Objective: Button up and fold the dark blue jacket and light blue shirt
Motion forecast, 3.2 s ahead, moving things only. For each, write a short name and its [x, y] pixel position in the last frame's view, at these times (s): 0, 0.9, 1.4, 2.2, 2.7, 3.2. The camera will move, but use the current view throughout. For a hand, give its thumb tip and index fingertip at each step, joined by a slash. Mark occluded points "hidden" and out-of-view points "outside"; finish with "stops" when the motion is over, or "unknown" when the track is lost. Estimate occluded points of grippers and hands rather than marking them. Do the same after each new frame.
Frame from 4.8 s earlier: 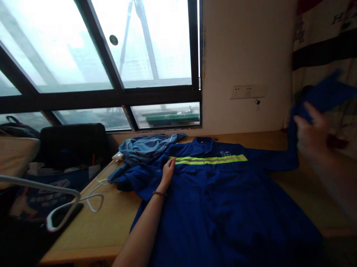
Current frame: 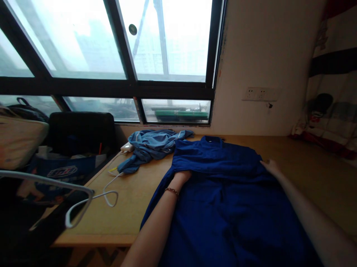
left hand: [194, 164]/[193, 158] [188, 162]/[183, 157] [198, 157]/[194, 151] [221, 174]/[222, 164] [220, 173]/[221, 165] [202, 160]/[198, 154]
right hand: [261, 160]/[264, 161] [243, 163]/[244, 157] [244, 159]/[246, 153] [227, 169]/[225, 161] [219, 173]/[218, 163] [237, 165]/[236, 159]

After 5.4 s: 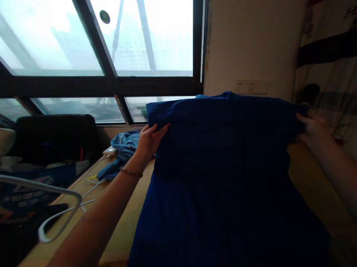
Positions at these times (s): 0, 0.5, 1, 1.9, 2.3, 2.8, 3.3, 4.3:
dark blue jacket with reflective stripe: [223, 174] [224, 219] [228, 175] [229, 174] [231, 177] [231, 177] [231, 178] [236, 175]
left hand: [157, 127]/[159, 123] [147, 241]/[148, 244] [176, 176]/[177, 172] [169, 187]/[175, 185] [191, 202]/[196, 193] [188, 176]/[187, 177] [228, 192]/[224, 176] [198, 175]/[201, 165]

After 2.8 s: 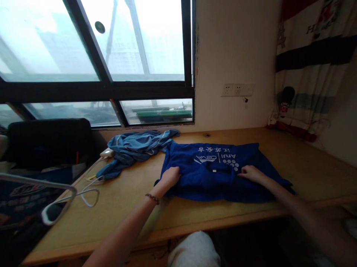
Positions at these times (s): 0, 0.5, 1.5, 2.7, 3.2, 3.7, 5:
dark blue jacket with reflective stripe: [219, 171] [218, 171] [221, 170] [224, 183] [232, 179] [248, 176] [266, 163]
left hand: [181, 171]/[180, 172] [215, 183]/[213, 170] [190, 171]/[193, 161] [217, 190]/[219, 174] [227, 210]/[232, 194] [233, 241]/[245, 212] [230, 234]/[244, 215]
right hand: [240, 174]/[244, 176] [212, 180]/[208, 170] [256, 184]/[254, 174] [227, 201]/[228, 184] [230, 196]/[232, 181] [242, 184]/[246, 173] [264, 172]/[266, 163]

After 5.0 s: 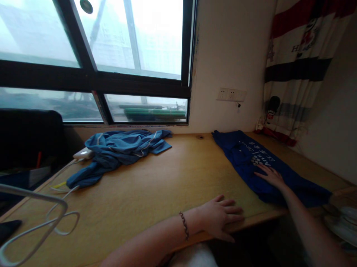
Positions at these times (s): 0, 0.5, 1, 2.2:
light blue short-sleeved shirt: [117, 150] [117, 150] [117, 150] [162, 180]
left hand: [235, 242]/[248, 219] [237, 244]/[248, 220] [204, 170]/[207, 174] [160, 160]/[163, 163]
right hand: [257, 173]/[258, 165] [243, 161]/[246, 158] [214, 161]/[212, 162] [202, 166]/[200, 162]

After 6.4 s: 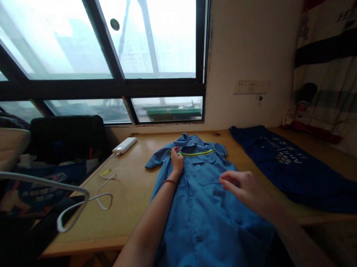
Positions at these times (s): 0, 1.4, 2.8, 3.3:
light blue short-sleeved shirt: [204, 197] [195, 193] [198, 192] [199, 192]
left hand: [180, 155]/[178, 147] [178, 153]/[176, 153] [196, 163]/[192, 157] [189, 157]/[190, 155]
right hand: [221, 182]/[218, 184] [219, 150]/[223, 146] [201, 158]/[197, 156] [195, 160]/[201, 157]

